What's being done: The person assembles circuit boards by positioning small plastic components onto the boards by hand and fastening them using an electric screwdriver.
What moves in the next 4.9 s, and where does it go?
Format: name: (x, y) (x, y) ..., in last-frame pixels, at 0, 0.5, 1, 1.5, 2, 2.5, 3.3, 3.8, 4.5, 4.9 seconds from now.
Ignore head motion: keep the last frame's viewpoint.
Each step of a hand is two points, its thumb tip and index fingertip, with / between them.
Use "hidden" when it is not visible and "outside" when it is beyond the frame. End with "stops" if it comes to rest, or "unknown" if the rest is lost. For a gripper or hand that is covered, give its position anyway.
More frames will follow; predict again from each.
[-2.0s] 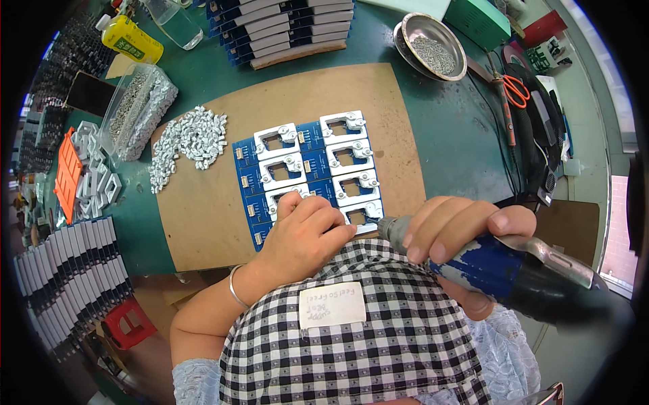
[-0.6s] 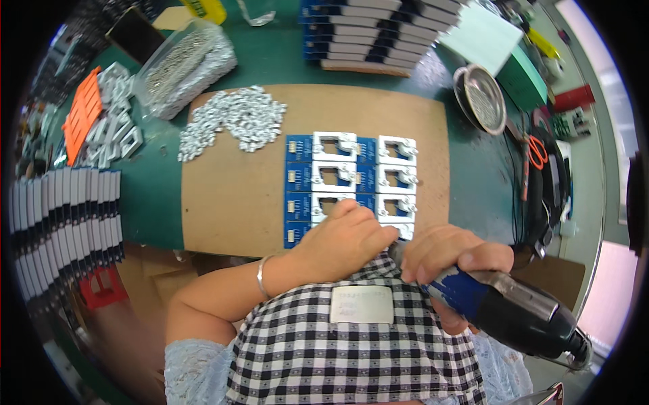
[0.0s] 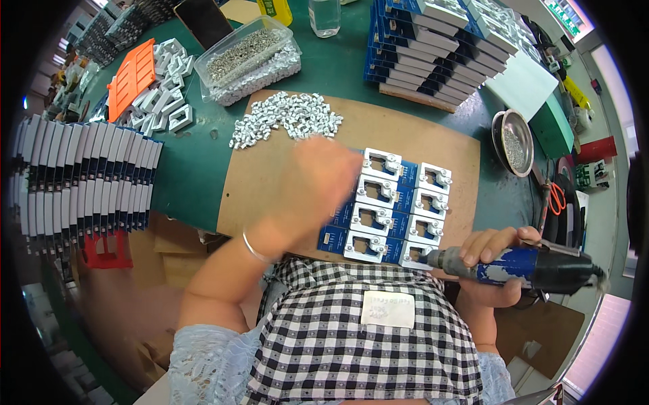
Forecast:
blue and black electric screwdriver: (515, 266) (528, 287) (538, 302) (536, 306) (539, 303) (534, 308) (525, 296) (517, 290) (526, 287) (530, 294)
left hand: (354, 173)/(355, 165) (322, 152)/(323, 145) (414, 258)/(426, 255) (414, 261)/(423, 259) (417, 263)/(424, 258) (417, 257)/(423, 253) (424, 262)/(426, 255) (426, 261)/(425, 255) (315, 161)/(318, 157) (383, 223)/(396, 217)
right hand: (518, 294)/(523, 224) (514, 314)/(534, 240) (524, 321)/(540, 268) (510, 326)/(541, 272) (517, 328)/(546, 272) (508, 327)/(541, 273) (499, 316)/(525, 262) (493, 302)/(519, 255) (507, 311)/(528, 240) (497, 310)/(528, 253)

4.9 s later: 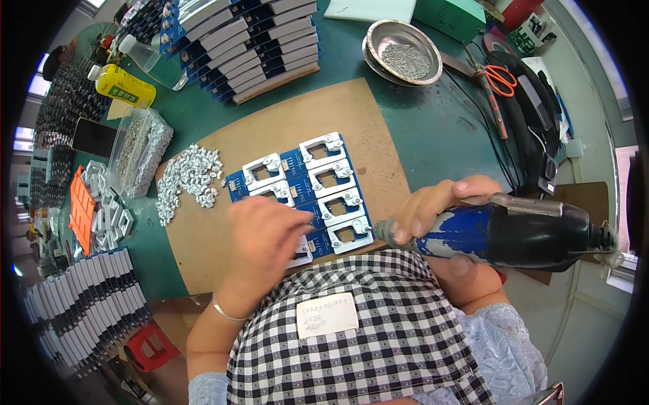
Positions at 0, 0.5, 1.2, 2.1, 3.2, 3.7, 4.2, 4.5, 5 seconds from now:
blue and black electric screwdriver: (487, 235) (487, 238) (470, 269) (449, 255) (417, 290) (494, 194) (481, 211) (468, 237) (480, 223)
blue circuit board panel with white frames: (299, 201) (299, 201) (299, 201) (299, 201) (299, 201) (300, 200) (230, 122) outside outside
left hand: (297, 223)/(299, 213) (343, 233)/(354, 224) (350, 230)/(360, 215) (353, 228)/(365, 208) (354, 232)/(369, 203) (301, 258)/(285, 227) (237, 220)/(198, 184) (202, 27)/outside (223, 6)/outside
right hand: (440, 276)/(458, 180) (424, 276)/(451, 181) (420, 299)/(453, 210) (380, 286)/(406, 201) (376, 321)/(398, 246) (491, 209)/(489, 131) (438, 214)/(469, 161) (418, 233)/(461, 184) (439, 232)/(471, 170)

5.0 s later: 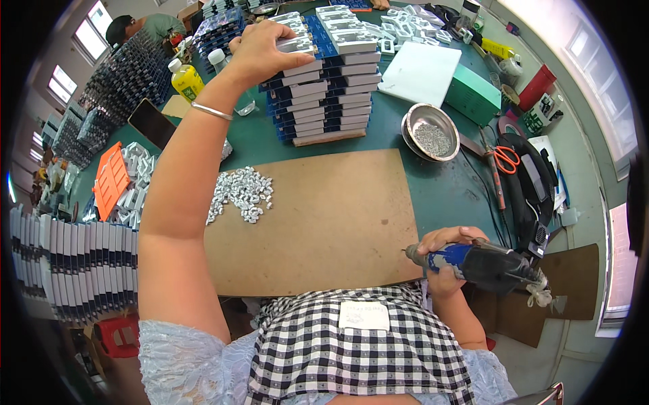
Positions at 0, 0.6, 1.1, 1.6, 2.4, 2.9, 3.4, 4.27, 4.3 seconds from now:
blue and black electric screwdriver: (471, 262) (465, 215) (470, 209) (475, 224) (475, 194) (463, 173) (436, 165) (332, 157) (330, 157)
blue circuit board panel with white frames: (312, 35) (313, 54) stops
blue circuit board panel with white frames: hidden (44, 271) (47, 258) (220, 206) (339, 246) stops
small white plastic clip: hidden hidden hidden hidden (272, 204) (303, 215) (308, 215) hidden hidden
left hand: (307, 63)/(289, 38) (106, 178)/(83, 168) (52, 271)/(44, 269) (206, 258)/(195, 247) (266, 209)/(266, 203) (296, 218)/(298, 210) (301, 222)/(305, 216) (305, 222)/(307, 208) (305, 222)/(307, 208)
right hand: (439, 267)/(467, 224) (451, 220)/(460, 182) (459, 209)/(466, 177) (467, 225)/(476, 190) (477, 191)/(475, 158) (484, 166)/(468, 131) (440, 166)/(430, 129) (305, 190)/(316, 134) (303, 191)/(314, 136)

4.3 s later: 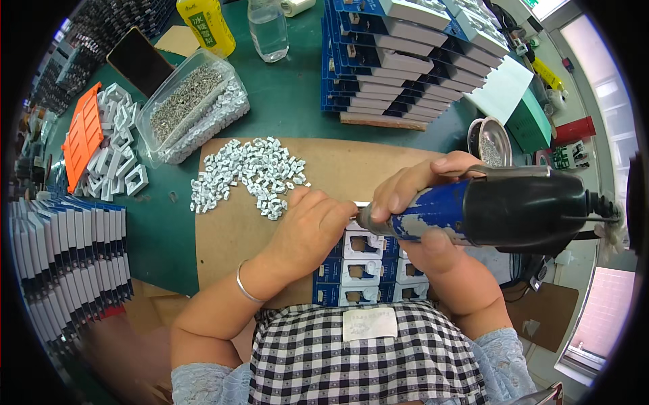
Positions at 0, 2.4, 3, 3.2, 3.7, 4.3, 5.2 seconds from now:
blue and black electric screwdriver: (469, 212) hidden (547, 251) (547, 248) (539, 214) (519, 196) (499, 198)
left hand: (342, 224)/(351, 211) (356, 195)/(359, 187) (360, 211)/(368, 208) (357, 212)/(368, 210) (359, 216)/(374, 212) (368, 210)/(375, 194) (370, 211)/(381, 190)
right hand: (423, 250)/(435, 154) (596, 269)/(611, 197) (565, 289)/(572, 212) (563, 284)/(567, 204) (545, 235)/(528, 155) (502, 215)/(495, 132) (456, 227)/(474, 139)

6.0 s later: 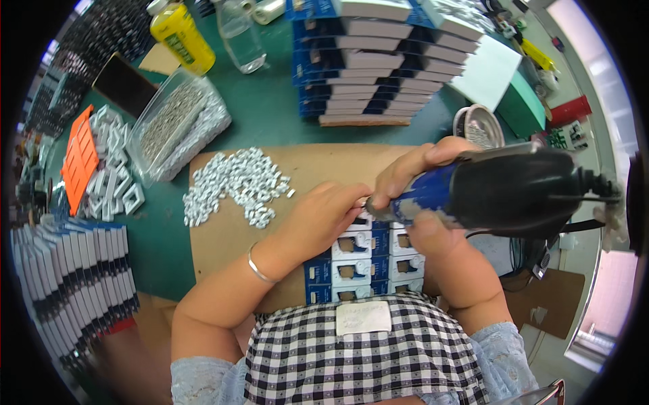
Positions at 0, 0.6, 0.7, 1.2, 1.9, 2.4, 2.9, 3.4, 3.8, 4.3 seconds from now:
blue and black electric screwdriver: (461, 194) (479, 179) (494, 196) (506, 210) (505, 205) (503, 216) (483, 221) (479, 192) (502, 218) (503, 218)
left hand: (358, 211)/(366, 190) (327, 186)/(334, 173) (288, 172)/(293, 164) (297, 174)/(302, 170) (351, 222)/(363, 218) (355, 218)/(368, 208) (358, 217)/(370, 202) (362, 215)/(377, 198) (287, 198)/(285, 191) (312, 215)/(312, 210)
right hand: (406, 237)/(425, 146) (474, 196)/(467, 123) (496, 209)/(488, 127) (485, 231)/(490, 153) (491, 220)/(486, 161) (473, 246)/(481, 156) (426, 246)/(452, 166) (448, 213)/(456, 143) (503, 241)/(507, 161) (486, 234)/(489, 165)

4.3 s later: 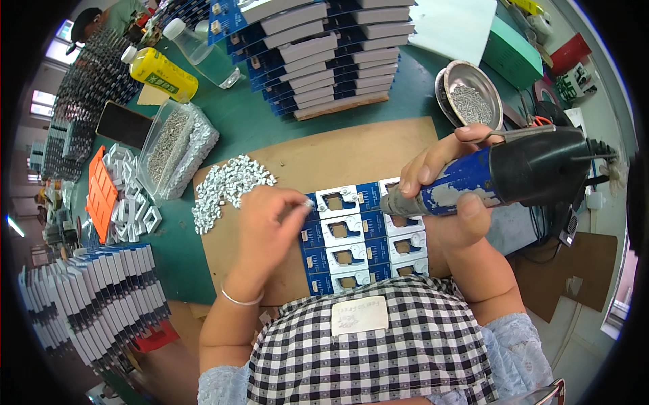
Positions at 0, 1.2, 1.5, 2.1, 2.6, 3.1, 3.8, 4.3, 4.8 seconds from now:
blue and black electric screwdriver: (484, 180) (475, 192) (494, 184) (496, 183) (488, 180) (488, 180) (444, 213) (433, 219) (397, 234)
small white plastic clip: (308, 204) (341, 212) (350, 214) (338, 216) (344, 218) (348, 220) (350, 217) (352, 217) hidden
left hand: (304, 209)/(302, 204) (343, 227)/(342, 220) (346, 219)/(345, 210) (330, 219)/(335, 207) (332, 223)/(338, 214) (336, 225)/(344, 220) (344, 221)/(347, 209) (346, 222)/(349, 210) (353, 219)/(358, 204)
right hand: (461, 203)/(458, 120) (444, 221)/(450, 125) (484, 210)/(475, 125) (484, 202)/(474, 127) (475, 197)/(470, 125) (467, 194)/(465, 123) (395, 269)/(411, 151) (371, 276)/(390, 162) (344, 271)/(352, 189)

